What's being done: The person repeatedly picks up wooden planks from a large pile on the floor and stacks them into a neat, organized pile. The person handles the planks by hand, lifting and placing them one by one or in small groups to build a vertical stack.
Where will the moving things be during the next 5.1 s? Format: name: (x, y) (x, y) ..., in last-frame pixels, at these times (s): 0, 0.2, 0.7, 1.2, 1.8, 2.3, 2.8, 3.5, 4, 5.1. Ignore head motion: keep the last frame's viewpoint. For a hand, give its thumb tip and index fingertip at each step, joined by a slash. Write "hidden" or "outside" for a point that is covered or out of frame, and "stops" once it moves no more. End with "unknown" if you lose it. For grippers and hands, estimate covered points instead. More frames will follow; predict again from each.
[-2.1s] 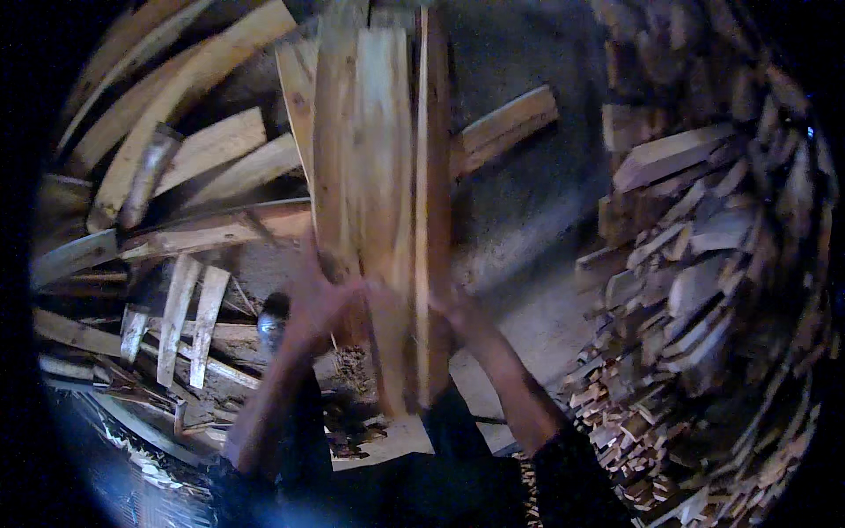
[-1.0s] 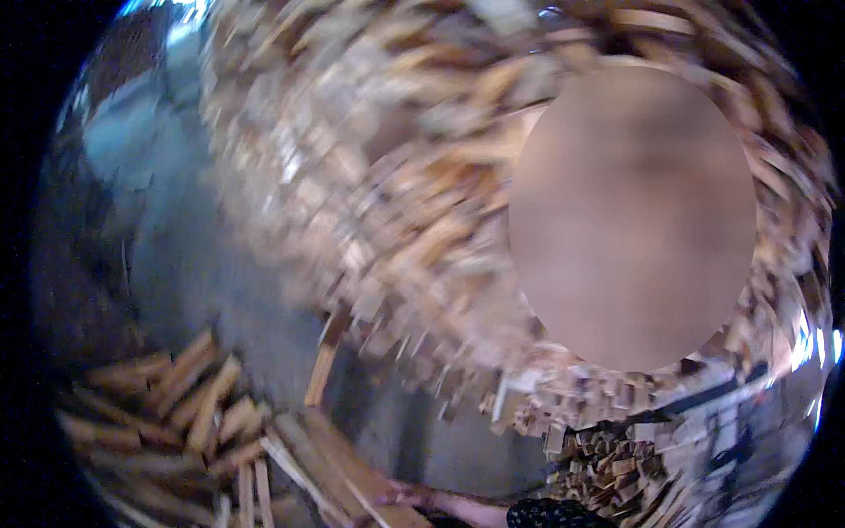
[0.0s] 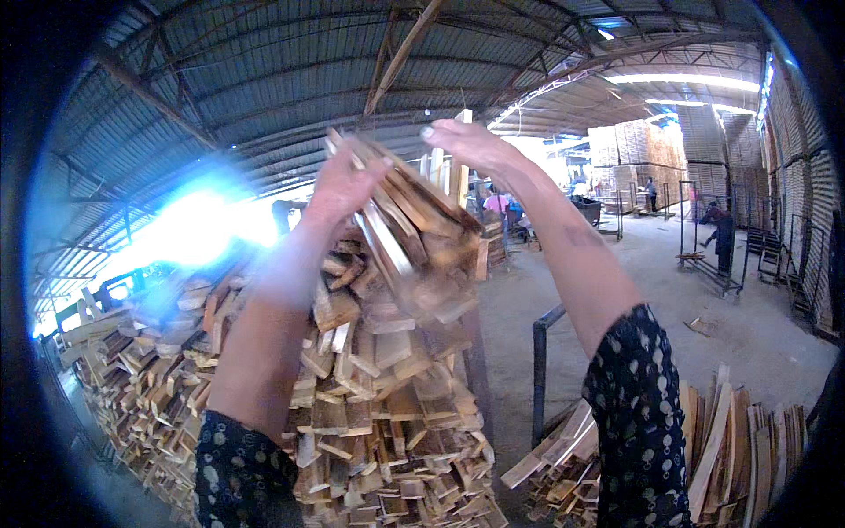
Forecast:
bundle of short wooden planks: (403, 211) (413, 224) (454, 221) hidden hidden hidden hidden hidden hidden hidden
left hand: (385, 161)/(372, 156) (405, 174)/(406, 184) (430, 202)/(431, 192) outside/(404, 509) unknown
right hand: (415, 152)/(430, 132) (436, 215)/(435, 192) (451, 273)/(455, 230) (375, 516)/(358, 494) unknown

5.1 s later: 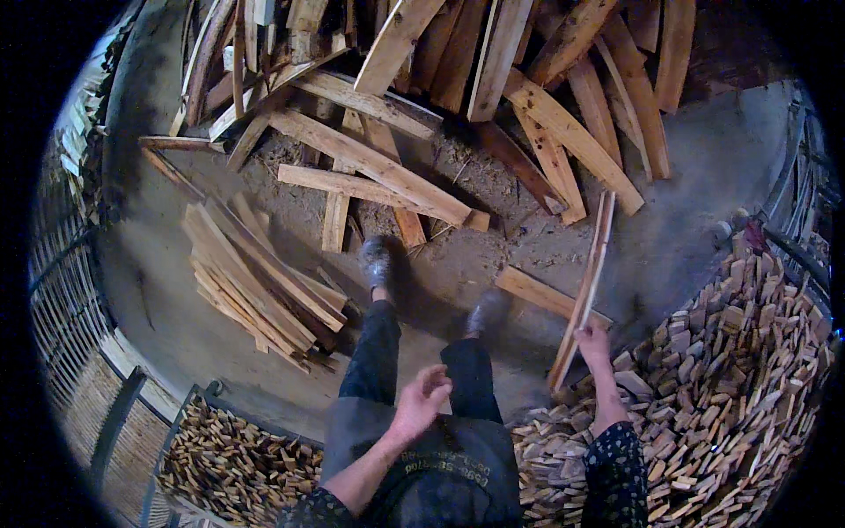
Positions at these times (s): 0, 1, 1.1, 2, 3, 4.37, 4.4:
flat tan plank: (584, 290) (564, 264) stops
wide pale plank: (376, 165) (262, 285) (247, 301) (247, 262) stops
narrow pale plank: (363, 189) (361, 213) (366, 218) (196, 158) stops
light yellowish plank: (339, 191) (339, 191) (339, 191) (339, 191) (378, 248) hidden hidden
orange-brown plank: (393, 185) (393, 185) (393, 185) (393, 185) (414, 289) hidden hidden
left hand: (448, 388)/(444, 368) (299, 317)/(304, 313) (278, 321)/(281, 319) (338, 270)/(333, 260) (418, 358)/(410, 350) (271, 254)/(266, 241) (267, 234)/(262, 219)
right hand: (574, 327)/(585, 313) (425, 294)/(437, 262) (430, 283)/(445, 256) (375, 219)/(388, 193) (420, 375)/(425, 351) (407, 107)/(425, 80) (404, 71)/(428, 52)

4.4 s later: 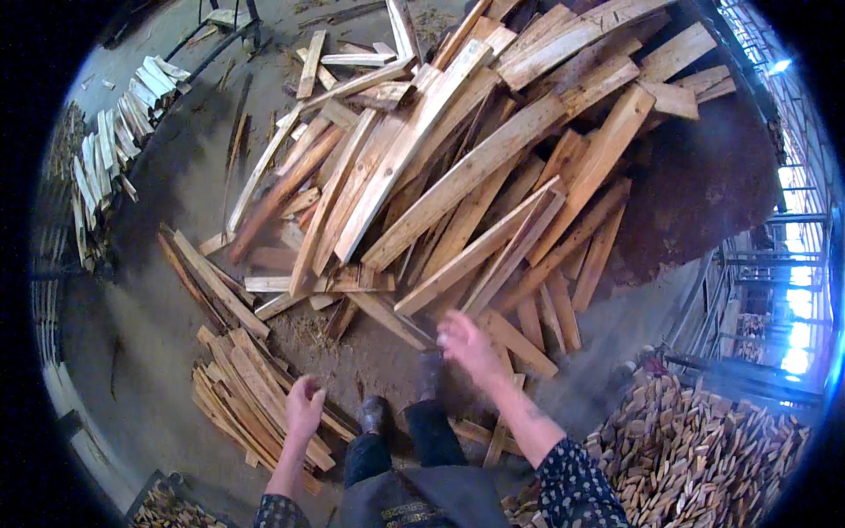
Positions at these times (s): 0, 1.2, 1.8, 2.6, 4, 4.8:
long whitish plank: (412, 149) (276, 263) (208, 251) stops
broad speckled plank: (462, 182) (447, 282) (262, 286) (235, 378) stops
smooth tan plank: hidden (433, 162) (433, 162) (408, 216) (271, 390) (271, 390)
dark bark strip: hidden hidden hidden (359, 220) (379, 245) (296, 110)
long pale plank with dark knots: hidden hidden (454, 111) (454, 111) (454, 111) (435, 186)
left hand: (321, 393)/(314, 381) (292, 344)/(297, 342) (291, 386)/(283, 372) (377, 354)/(373, 325) (369, 283)/(346, 262) (292, 142)/(269, 123)
right hand: (444, 336)/(450, 314) (442, 337)/(436, 331) (369, 260)/(379, 248) (360, 315)/(356, 313) (378, 238)/(383, 236) (400, 288)/(402, 289)

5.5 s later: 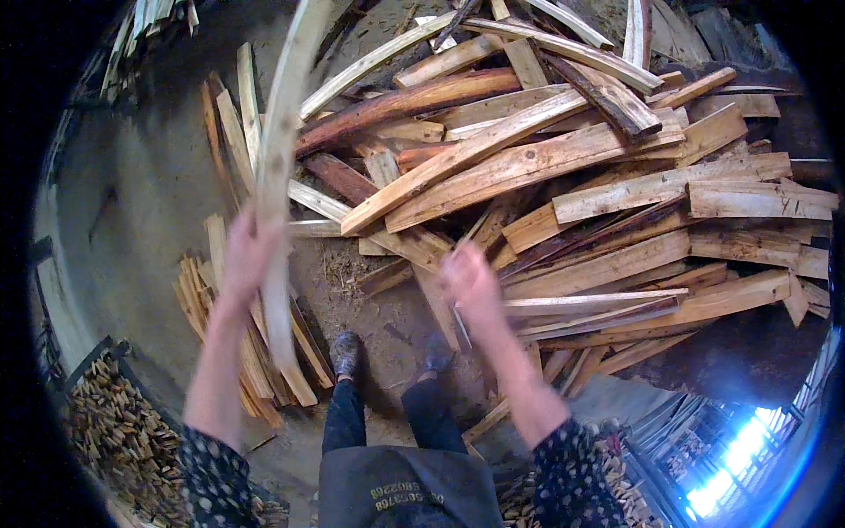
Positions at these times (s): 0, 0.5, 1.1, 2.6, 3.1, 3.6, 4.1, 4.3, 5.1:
long pale plank with dark knots: (277, 185) (254, 129) (254, 129) (254, 129) (254, 129) hidden hidden hidden hidden
long golden plank: (462, 156) (462, 154) (316, 307) (271, 319) (271, 319) (271, 319) (271, 319) (271, 319) hidden
wide knotty plank: (528, 162) (513, 218) (387, 338) (296, 317) (211, 153) (236, 120) stops
short tapered wood piece: hidden hidden hidden (404, 227) (404, 227) (404, 227) (413, 226) (395, 229) (312, 402)
pale-edged plank: (350, 218) (350, 218) (350, 218) (350, 218) (350, 218) (350, 218) (373, 215) (388, 245) (310, 394)
thick rough plank: hidden hidden (484, 236) (484, 236) (484, 236) (484, 236) (493, 235) (505, 279) (314, 352)
left hand: (276, 225)/(269, 201) (390, 221)/(389, 190) (336, 405)/(332, 390) (321, 444)/(300, 418) (220, 256)/(207, 238) (410, 238)/(395, 243) (428, 236)/(426, 236) (403, 244)/(407, 238) (312, 454)/(312, 445)
right hand: (443, 272)/(452, 248) (484, 249)/(481, 245) (397, 410)/(394, 384) (288, 392)/(291, 379) (335, 337)/(341, 307) (486, 264)/(498, 252) (471, 256)/(466, 250) (471, 354)/(476, 336) (321, 452)/(324, 437)

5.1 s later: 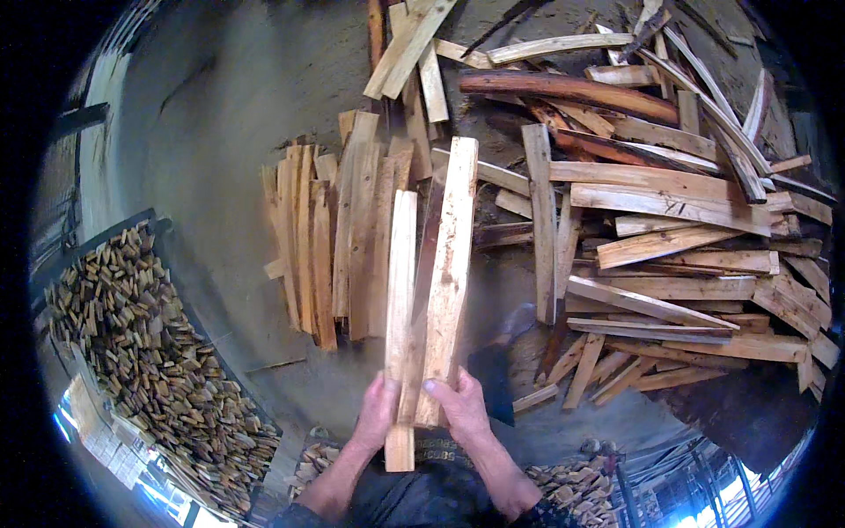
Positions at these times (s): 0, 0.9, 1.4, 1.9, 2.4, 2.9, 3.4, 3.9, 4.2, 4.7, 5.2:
short tapered wood piece: (417, 330) (368, 84) (380, 46) (380, 46) (380, 46) (380, 46) (380, 46) (380, 46) hidden hidden hidden
pale-edged plank: (400, 323) (366, 241) (366, 241) (366, 241) hidden hidden hidden hidden hidden hidden hidden
thick rough plank: (449, 277) (389, 238) (389, 238) (389, 238) hidden hidden hidden hidden hidden hidden hidden
bundle of long wooden planks: hidden hidden (369, 239) (369, 239) (364, 243) (377, 245) (366, 273) (403, 326) (376, 360) (86, 404) (149, 484)
left hand: (395, 386)/(395, 376) (335, 124)/(325, 106) (334, 316)/(327, 305) (328, 311)/(303, 295) (357, 314)/(325, 294) (390, 319)/(361, 294) (396, 358)/(363, 304) (436, 370)/(418, 333) (406, 425)/(397, 362) (159, 506)/(135, 452) (161, 479)/(158, 485)
right hand: (427, 383)/(428, 368) (379, 378)/(383, 367) (429, 361)/(431, 353) (410, 308)/(427, 293) (432, 264)/(423, 264) (433, 268)/(417, 268) (426, 316)/(422, 311) (464, 343)/(469, 329) (456, 385)/(477, 349) (131, 491)/(114, 441) (144, 475)/(131, 456)

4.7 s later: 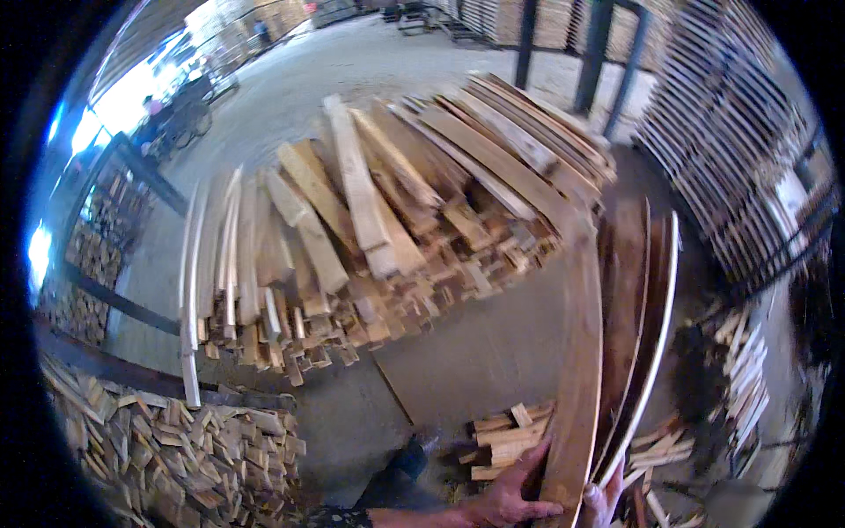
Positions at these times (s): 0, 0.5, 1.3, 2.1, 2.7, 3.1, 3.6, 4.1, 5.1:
bundle of long wooden planks: (610, 363) (267, 201) hidden hidden hidden hidden hidden hidden hidden
bundle of long wooden planks: (545, 472) (545, 472) (545, 472) (561, 470) (558, 474) (557, 481) (555, 484) (570, 501) (297, 200)
left hand: (558, 508)/(551, 433) (289, 255)/(263, 220) (288, 300)/(288, 278) (525, 478)/(542, 457) (538, 483)/(549, 458) (539, 493)/(550, 476) (536, 495)/(538, 471) (547, 523)/(540, 514) (294, 250)/(273, 231)
right hand: (587, 479)/(600, 436) (319, 237)/(340, 203) (364, 430)/(369, 403) (533, 486)/(526, 484) (535, 496)/(524, 488) (536, 504)/(525, 496) (535, 502)/(519, 495) outside (323, 299)/(311, 261)

